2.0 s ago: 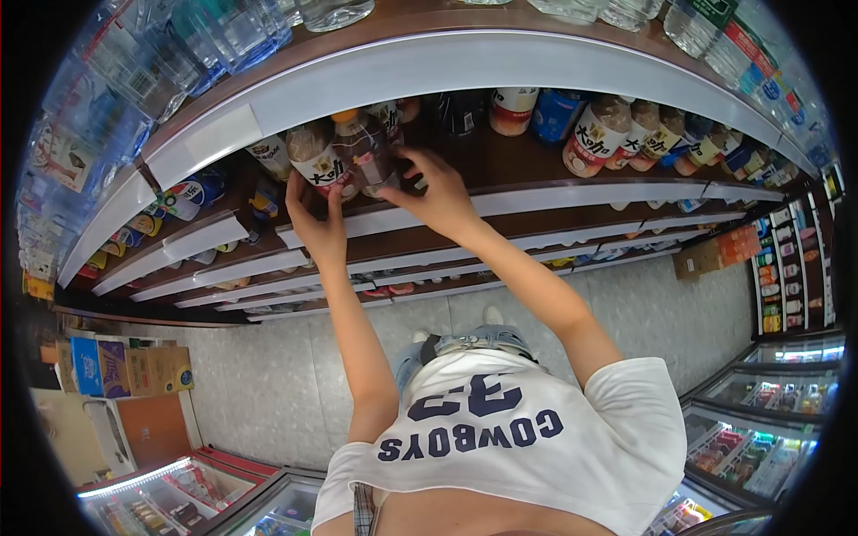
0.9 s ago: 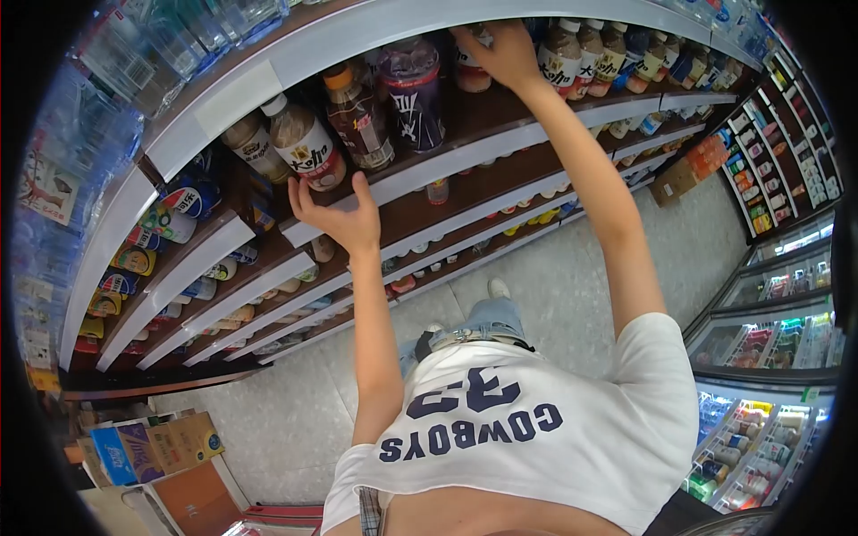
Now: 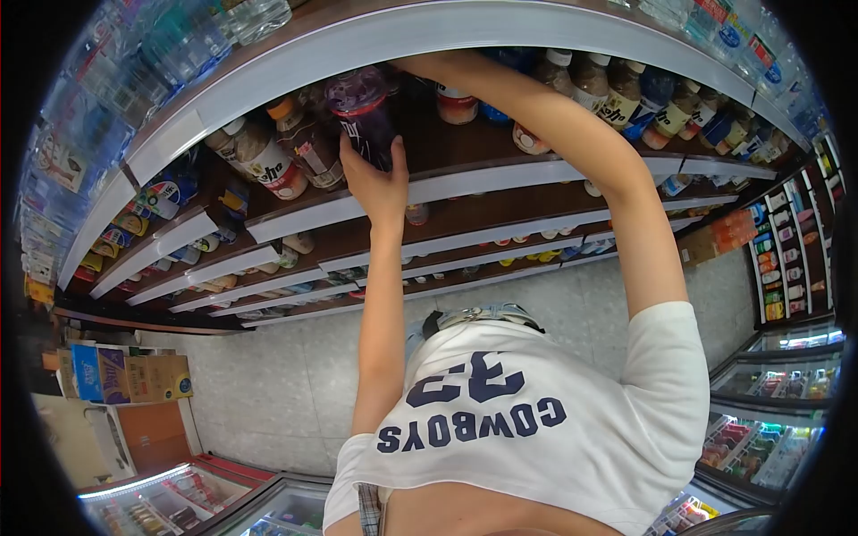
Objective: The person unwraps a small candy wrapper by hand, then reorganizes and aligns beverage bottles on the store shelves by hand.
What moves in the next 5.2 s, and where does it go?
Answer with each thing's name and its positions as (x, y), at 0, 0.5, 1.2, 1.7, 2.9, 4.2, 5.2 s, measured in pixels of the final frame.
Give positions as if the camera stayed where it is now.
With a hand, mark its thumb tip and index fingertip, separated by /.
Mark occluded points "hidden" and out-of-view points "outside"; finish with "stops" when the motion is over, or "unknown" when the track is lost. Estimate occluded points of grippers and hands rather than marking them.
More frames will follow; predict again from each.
brown drink bottle with orange cap: (307, 142) (307, 142) (307, 142) (307, 142) (318, 140) (461, 110) (382, 115)
dark purple drink bottle: (365, 118) (363, 118) (363, 125) (404, 112) (371, 109) (371, 109) hidden
coffee bottle with white and red label: (457, 102) (457, 102) (456, 90) (456, 101) (412, 91) stops
left hand: (400, 138)/(345, 129) (402, 136)/(349, 135) (394, 143)/(347, 135) (412, 140)/(387, 141) (327, 182)/(298, 169) (415, 153)/(391, 134) (428, 128)/(363, 133)
right hand: (372, 27)/(386, 2) (374, 28)/(388, 2) (436, 83)/(480, 76) (441, 97)/(484, 73) (364, 146)/(380, 126) (444, 127)/(480, 80) unknown

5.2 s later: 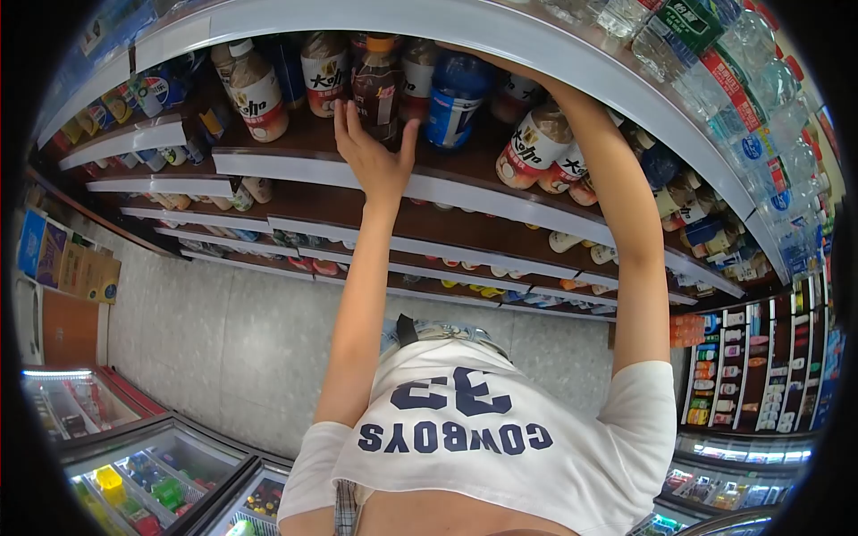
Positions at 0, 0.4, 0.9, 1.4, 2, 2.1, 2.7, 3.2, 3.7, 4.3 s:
brown drink bottle with orange cap: (377, 91) (378, 93) (378, 93) (378, 93) (378, 93) (378, 93) (378, 93) (378, 93) (371, 96) (373, 119)
blue sports drink bottle: hidden (456, 97) (450, 95) (444, 98) (445, 105) (447, 106) (457, 107) (475, 94) stops
coffee bottle with white and red label: (534, 145) (534, 145) (534, 145) (534, 145) (534, 145) (534, 145) (534, 145) (534, 145) (500, 130) (368, 73)
left hand: (415, 120)/(351, 101) (465, 146)/(425, 118) (457, 147)/(422, 123) (454, 150)/(423, 124) (452, 148)/(423, 120) (451, 149)/(423, 118) (459, 148)/(443, 148) (436, 158)/(421, 123) (389, 124)/(361, 99) (393, 158)/(370, 120)

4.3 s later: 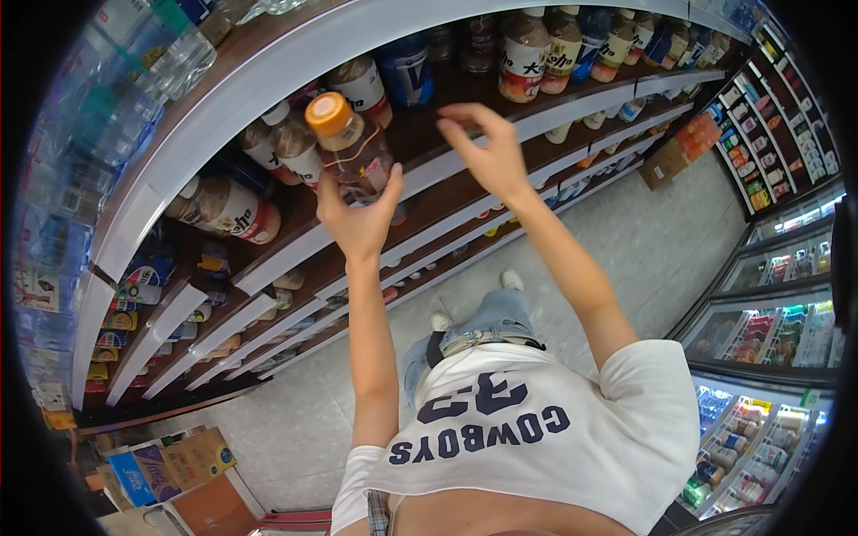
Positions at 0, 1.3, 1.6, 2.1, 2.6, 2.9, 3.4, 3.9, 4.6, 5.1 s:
brown drink bottle with orange cap: (353, 151) (412, 79) (414, 76) (405, 81) (408, 83) (412, 86) (413, 88) (412, 89) (398, 91) (407, 89)
brown drink bottle with orange cap: (479, 44) (502, 42) (477, 55) (472, 62) (472, 62) (472, 62) (472, 62) (472, 63) (483, 46) (482, 39)
coffee bottle with white and red label: (523, 56) (523, 56) (523, 56) (523, 56) (523, 56) (523, 56) (505, 54) (441, 58) stops
coffee bottle with white and red label: hidden hidden hidden hidden (489, 46) hidden hidden hidden (519, 32) (519, 32)
left hand: (396, 169)/(352, 155) (449, 82)/(389, 87) (454, 74)/(392, 89) (440, 77)/(386, 97) (440, 83)/(386, 95) (440, 91)/(390, 94) (455, 84)/(377, 96) (451, 96)/(385, 90) (418, 121)/(387, 114) (505, 79)/(489, 65)
right hand: (442, 128)/(443, 110) (466, 13)/outside (444, 22)/outside (499, 16)/outside (458, 10)/outside (492, 4)/outside (516, 44)/(507, 17) (451, 84)/(476, 22) (473, 58)/(509, 12) (536, 88)/(531, 65)

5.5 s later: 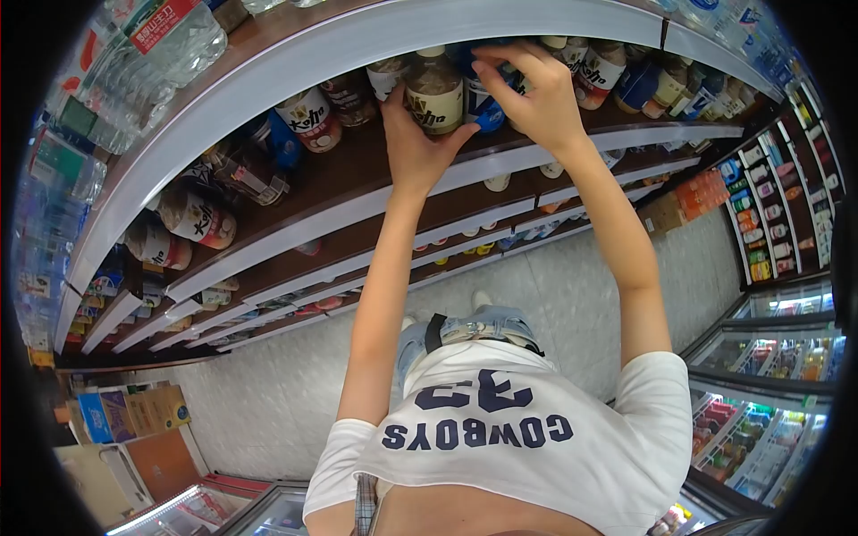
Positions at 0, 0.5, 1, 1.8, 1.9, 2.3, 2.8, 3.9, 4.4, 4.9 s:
coffee bottle with white and red label: (311, 121) (311, 121) (393, 90) (365, 118) (368, 120) (372, 119) (375, 122) (371, 120) (370, 122) (394, 117)
coffee bottle with yellow label: (434, 94) (332, 120) (311, 140) stops
coffee bottle with white and red label: (387, 78) (442, 86) (441, 80) (398, 92) (398, 92) (398, 92) (398, 92) (398, 92) (398, 92) (412, 79)
coffee bottle with white and red label: hidden hidden hidden hidden hidden (433, 66) (446, 89) (445, 89) (444, 68) hidden
left hand: (474, 128)/(405, 81) (370, 134)/(296, 125) (443, 128)/(389, 109) (413, 132)/(334, 113) (414, 139)/(339, 118) (405, 145)/(358, 119) (405, 146)/(355, 119) (402, 146)/(360, 118) (403, 146)/(361, 119) (427, 152)/(360, 111)
right hand: (476, 71)/(480, 53) (400, 45)/(400, 19) (409, 49)/(408, 22) (393, 3)/outside (398, 1)/outside outside outside (438, 2)/outside (409, 11)/outside (436, 111)/(433, 73)

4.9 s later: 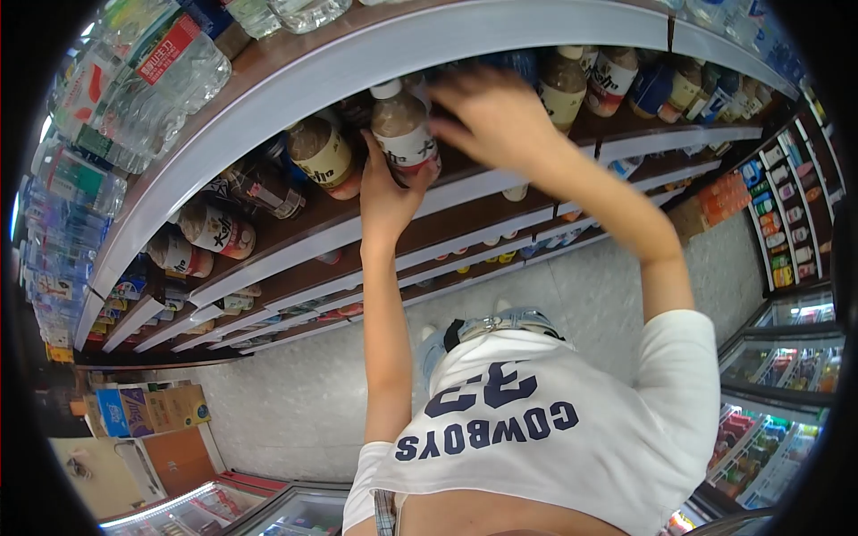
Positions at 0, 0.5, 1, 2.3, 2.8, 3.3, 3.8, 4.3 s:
coffee bottle with white and red label: (404, 133) (414, 102) (416, 99) hidden (401, 108) (401, 108) hidden hidden
coffee bottle with yellow label: (323, 157) (323, 157) (323, 157) (318, 160) (312, 200) (417, 117) (420, 107) (424, 107)
coffee bottle with white and red label: (420, 94) (507, 86) stops
coffee bottle with white and red label: hidden hidden hidden (496, 81) (496, 81) (489, 88) (482, 95) (475, 102)
blue sports drink bottle: (515, 67) (515, 67) (515, 67) (432, 123) (307, 143) (324, 152) stops
left hand: (437, 167)/(370, 127) (469, 119)/(432, 110) (438, 108)/(385, 106) (345, 140)/(284, 144) (348, 195)/(277, 187) (465, 119)/(389, 99) (466, 109)/(391, 113) (522, 119)/(459, 110)
right hand: (441, 128)/(436, 90) (545, 233)/(538, 207) (556, 165)/(554, 144) (410, 123)/(450, 56) (292, 165)/(325, 90) unknown

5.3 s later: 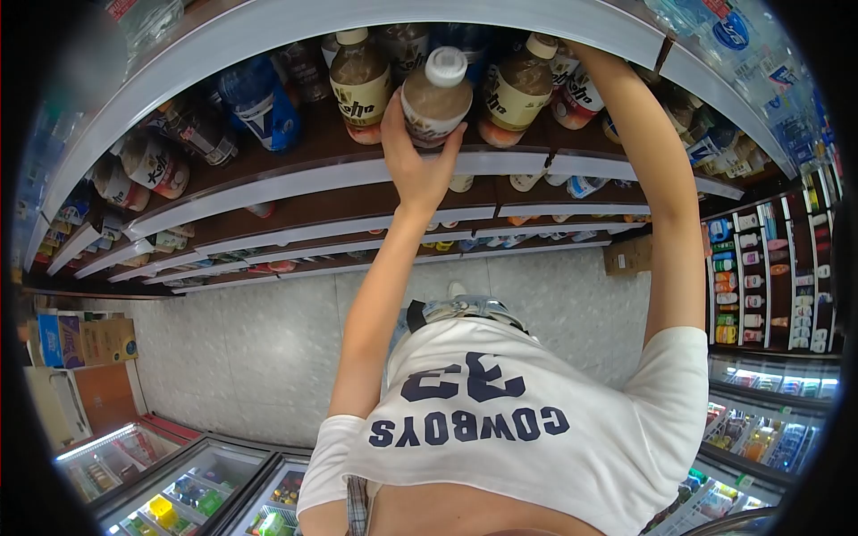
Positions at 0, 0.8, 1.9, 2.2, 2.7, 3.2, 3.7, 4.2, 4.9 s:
coffee bottle with yellow label: (362, 88) (362, 88) (362, 88) (362, 88) (360, 96) (361, 92) (366, 96) (423, 97) (485, 67)
coffee bottle with white and red label: (436, 102) (303, 96) (312, 103) stops
coffee bottle with white and red label: hidden hidden hidden hidden hidden hidden (436, 96) (475, 95) (426, 66)
left hand: (462, 127)/(392, 92) (343, 114)/(275, 101) (346, 123)/(295, 120) (346, 125)/(301, 120) (378, 132)/(322, 115) (382, 138)/(339, 121) (382, 132)/(348, 109) (426, 91)/(423, 78) (397, 109)/(376, 113)

